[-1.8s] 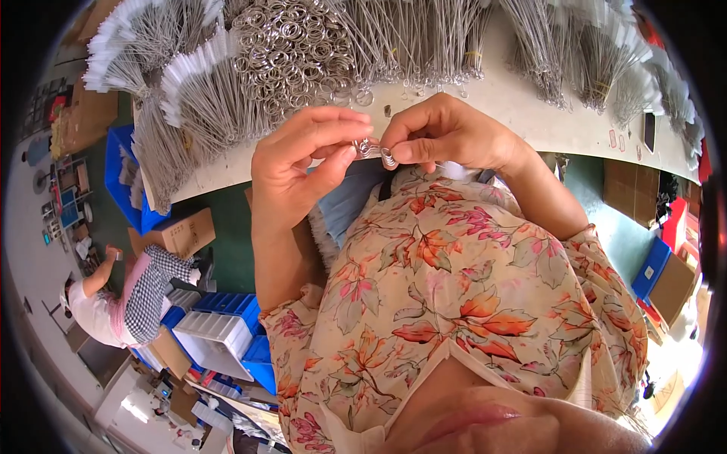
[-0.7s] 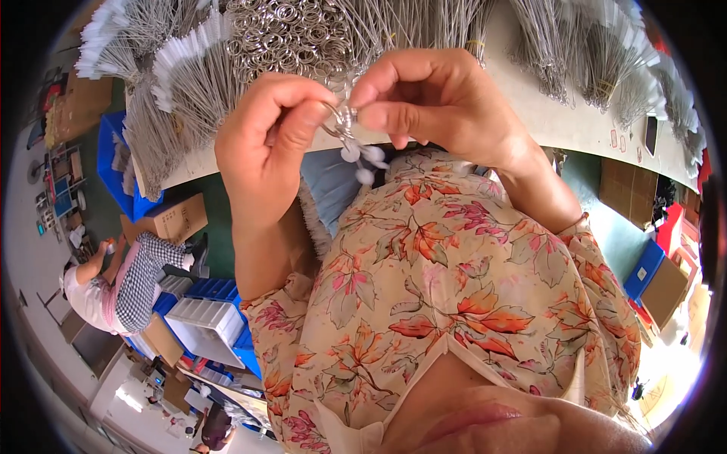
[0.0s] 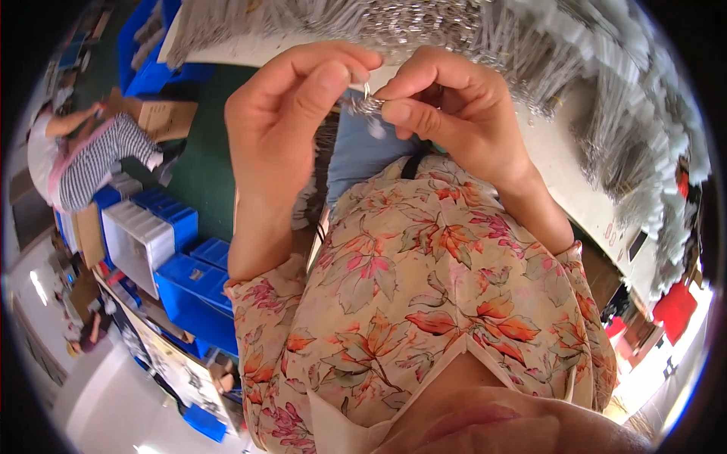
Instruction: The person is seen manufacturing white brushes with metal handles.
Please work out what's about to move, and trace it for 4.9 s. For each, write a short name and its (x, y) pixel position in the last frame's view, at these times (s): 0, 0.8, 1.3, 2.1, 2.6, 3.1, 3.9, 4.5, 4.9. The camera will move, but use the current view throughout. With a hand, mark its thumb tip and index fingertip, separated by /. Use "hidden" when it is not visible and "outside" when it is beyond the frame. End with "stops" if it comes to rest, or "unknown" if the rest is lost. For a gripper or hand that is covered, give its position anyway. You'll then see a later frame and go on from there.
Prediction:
ringed set of white wire brushes: (368, 111) (255, 192) (302, 236) hidden hidden hidden hidden hidden hidden
left hand: (348, 72)/(369, 65) (297, 172)/(300, 168) (330, 227)/(328, 223) unknown
right hand: (391, 111)/(384, 103) (325, 136)/(331, 133) (371, 105)/(366, 102) outside unknown

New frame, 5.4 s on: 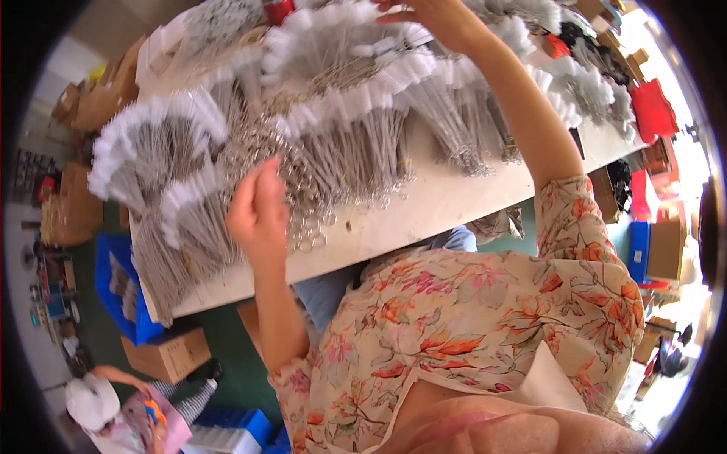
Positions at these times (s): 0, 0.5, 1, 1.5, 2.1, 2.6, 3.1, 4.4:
bunch of white wire brushes: hidden (325, 241) (404, 200) (457, 172) (384, 192) (382, 191) (396, 173) (415, 204)
metal binder ring: hidden hidden hidden hidden (300, 189) (299, 188) (307, 203) (348, 244)
left hand: (267, 177)/(272, 162) (318, 183)/(313, 174) (376, 246)/(337, 189) (318, 204)/(312, 198) (289, 194)/(291, 186) (282, 178)/(280, 166) (306, 210)/(301, 184) (191, 223)/(190, 216)
right hand: outside (331, 149)/(316, 158) (353, 239)/(350, 239) (403, 213)/(404, 211) (331, 200)/(329, 198) (324, 199)/(321, 198) (334, 217)/(326, 210) (364, 238)/(361, 233)

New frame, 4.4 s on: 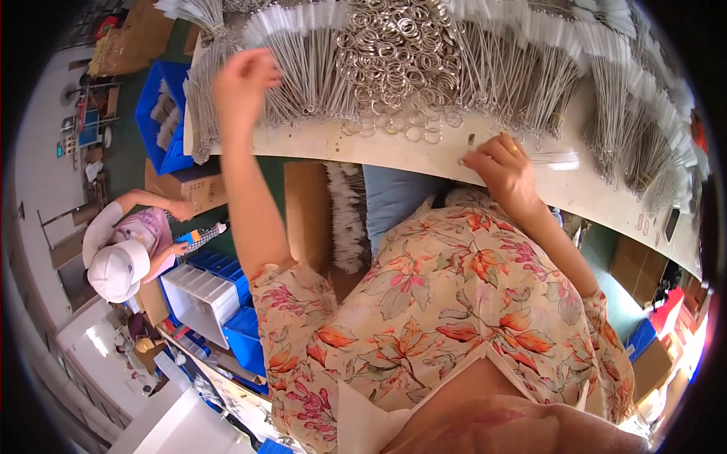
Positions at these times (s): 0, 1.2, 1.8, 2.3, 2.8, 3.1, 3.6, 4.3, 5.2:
bunch of white wire brushes: (534, 160) (520, 152) (520, 152) (520, 152) (520, 152) (520, 152) (520, 152) (520, 152) (526, 156)
metal binder ring: (462, 162) (478, 160) (478, 160) (478, 160) (478, 160) (478, 160) (478, 160) (478, 160) (461, 135)
bunch of white wire brushes: hidden hidden hidden hidden hidden (531, 53) (537, 78) (566, 193) (501, 158)
left hand: (271, 61)/(271, 54) (280, 50)/(265, 59) (250, 57)/(245, 66) (271, 26)/(279, 20) (432, 53)/(444, 45) (527, 78)/(535, 60) (501, 112)/(513, 70) (487, 166)/(486, 147) (456, 131)/(475, 118)
right hand: (473, 163)/(474, 156) (637, 84)/(638, 82) (655, 106)/(654, 107) (669, 172)/(671, 179) unknown

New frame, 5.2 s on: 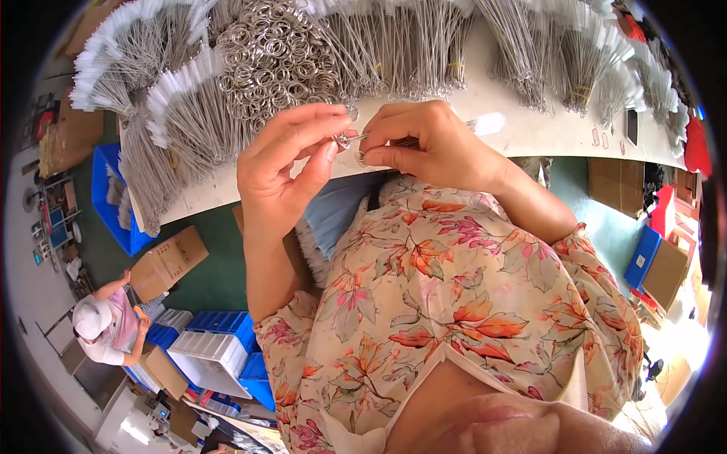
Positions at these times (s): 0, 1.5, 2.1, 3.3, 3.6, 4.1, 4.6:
open cardboard box of brushes: (298, 250) (298, 250) (298, 250) (298, 250) (298, 250) (298, 250) (309, 238)
bunch of white wire brushes: (426, 131) (341, 89) (301, 106) (329, 269) (337, 221) hidden hidden
metal binder ring: (342, 141) (294, 56) (265, 66) hidden hidden hidden hidden
bunch of white wire brushes: (398, 145) (348, 88) (305, 108) (329, 270) (336, 222) hidden hidden
left hand: (330, 141)/(342, 121) (284, 46)/(300, 42) (236, 57)/(259, 45) (338, 244)/(340, 245) (365, 207)/(358, 205) (298, 236)/(287, 238) (267, 264)/(267, 271)
right hand: (375, 158)/(371, 150) (340, 54)/(327, 57) (302, 81)/(287, 79) (311, 134)/(320, 126) (333, 127)/(339, 123) (334, 136)/(340, 134) (341, 118)/(346, 114)

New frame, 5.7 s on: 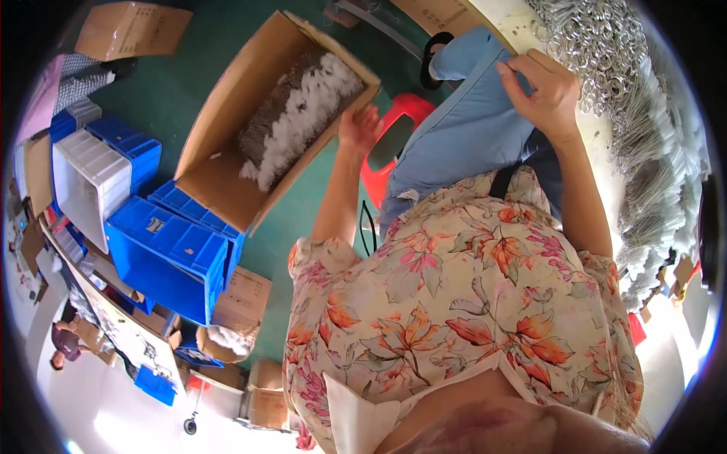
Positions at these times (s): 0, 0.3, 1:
open cardboard box of brushes: (278, 123) (306, 110) (306, 110)
left hand: (352, 110)/(368, 108) (393, 67)/(412, 61) (327, 87)/(332, 79)
right hand: (503, 65)/(514, 70) (500, 62)/(513, 70) (406, 11)/(407, 28)

